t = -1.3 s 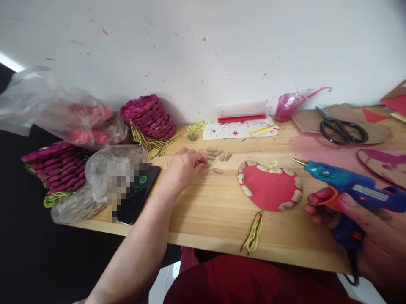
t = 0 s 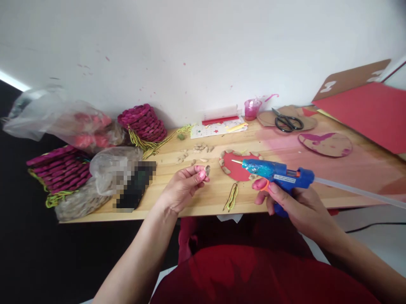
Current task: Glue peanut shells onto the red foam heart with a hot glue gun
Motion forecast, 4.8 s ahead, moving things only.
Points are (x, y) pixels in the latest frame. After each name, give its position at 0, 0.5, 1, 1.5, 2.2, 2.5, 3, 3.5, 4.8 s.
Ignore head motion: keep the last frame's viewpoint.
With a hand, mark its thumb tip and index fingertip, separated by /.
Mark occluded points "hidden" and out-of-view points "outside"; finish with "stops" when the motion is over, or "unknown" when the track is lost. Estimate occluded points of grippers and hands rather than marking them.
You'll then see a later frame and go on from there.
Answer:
blue hot glue gun: (279, 176) (296, 163) stops
peanut shell: (207, 171) (197, 171) (190, 172) stops
peanut shell: (204, 160) (204, 160) (204, 160) (193, 160) (211, 163) (239, 173) stops
left hand: (209, 173)/(205, 174) (186, 171)/(188, 174) (178, 160)/(176, 166) (190, 163)/(191, 164) (204, 165)/(205, 168) (236, 173)/(234, 178) (237, 175)/(236, 178) stops
right hand: (268, 184)/(260, 191) (281, 168)/(278, 175) (277, 175)/(276, 176) (275, 175)/(274, 176) (279, 172)/(273, 177) stops

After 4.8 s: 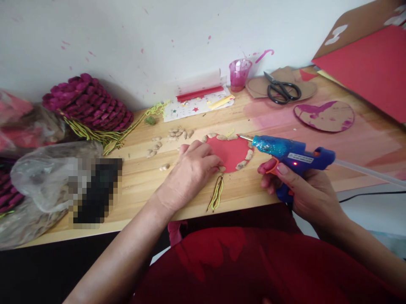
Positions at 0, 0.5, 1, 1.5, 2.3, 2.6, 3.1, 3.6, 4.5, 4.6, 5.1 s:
blue hot glue gun: (294, 154) (293, 153) (293, 153) (293, 153) (292, 154) (292, 153) (290, 154) (288, 174) (279, 218) (280, 218) (283, 219)
peanut shell: (221, 169) (220, 168) (220, 168) (220, 168) (222, 168) (222, 168) (222, 168) (207, 170) (193, 191) stops
left hand: (220, 165)/(221, 166) (217, 164)/(222, 162) (202, 155)/(195, 160) (205, 159)/(210, 159) (221, 165)/(221, 168) (222, 165)/(220, 169) (223, 166)/(220, 171) (208, 173)/(203, 170) (197, 193)/(195, 187) (198, 193)/(195, 189) (199, 195)/(199, 189)
right hand: (274, 164)/(266, 169) (273, 164)/(266, 169) (273, 164)/(267, 169) (273, 165)/(266, 170) (274, 166)/(266, 170) (273, 164)/(266, 170) (272, 165)/(263, 170) (276, 186)/(259, 191) (263, 236)/(260, 251) (264, 238)/(260, 252) (267, 239)/(261, 251)

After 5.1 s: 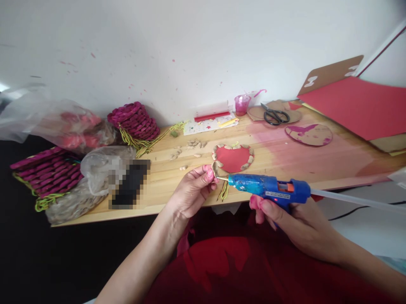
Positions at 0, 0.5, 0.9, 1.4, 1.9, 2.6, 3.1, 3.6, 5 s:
blue hot glue gun: (270, 188) (271, 186) (272, 187) (272, 187) (271, 188) (274, 185) (274, 185) (276, 182) (268, 178)
right hand: (260, 200)/(258, 214) (260, 197)/(260, 212) (262, 199)/(260, 212) (262, 199)/(259, 212) (259, 201)/(261, 213) (261, 194)/(259, 208) (263, 194)/(261, 209) (265, 190)/(262, 203) (261, 189)/(263, 205)

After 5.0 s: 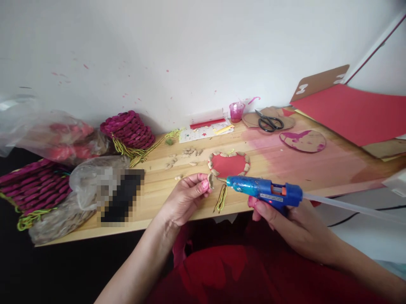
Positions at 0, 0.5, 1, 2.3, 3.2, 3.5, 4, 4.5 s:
blue hot glue gun: (265, 191) (275, 159) (263, 160) (261, 161) (259, 160) (258, 160) (260, 162) (321, 130)
peanut shell: (210, 180) (225, 177) stops
left hand: (213, 183)/(210, 187) (220, 174)/(223, 175) (224, 175)/(226, 175) (219, 173)/(226, 168) (226, 175)/(227, 177) (224, 174)/(226, 177) stops
right hand: (257, 202)/(261, 219) (267, 163)/(260, 169) (253, 166)/(246, 169) (252, 168)/(246, 169) (249, 167)/(245, 169) (248, 167)/(244, 169) (250, 168)/(245, 170) (322, 133)/(300, 139)

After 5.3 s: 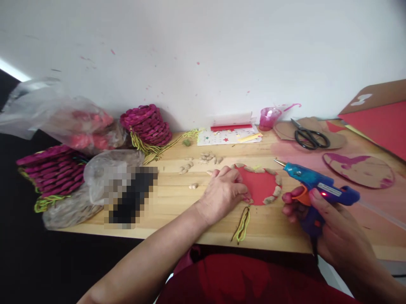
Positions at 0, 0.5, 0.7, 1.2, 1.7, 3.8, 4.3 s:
right hand: (303, 189)/(295, 193) (299, 191)/(297, 194) (297, 191)/(294, 194) (306, 189)/(298, 196) (301, 191)/(294, 195) (295, 193)/(292, 196) (302, 191)/(293, 195)

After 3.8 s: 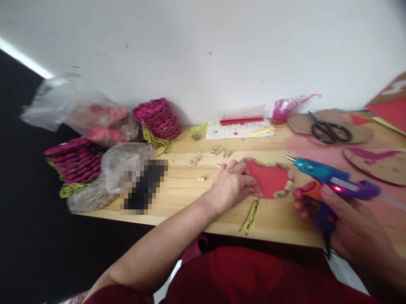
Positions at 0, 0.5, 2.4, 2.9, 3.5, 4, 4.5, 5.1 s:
peanut shell: hidden hidden (196, 158) (196, 158) (198, 158) (197, 156) (224, 190) (224, 189)
left hand: (257, 189)/(257, 192) (255, 187)/(255, 192) (257, 204)/(260, 195) (241, 192)/(252, 180) (194, 159)/(192, 160) (195, 159)/(194, 160) (220, 188)/(223, 188) (222, 187)/(222, 189)
right hand: (310, 186)/(306, 190) (318, 184)/(308, 189) (311, 188)/(305, 191) unknown

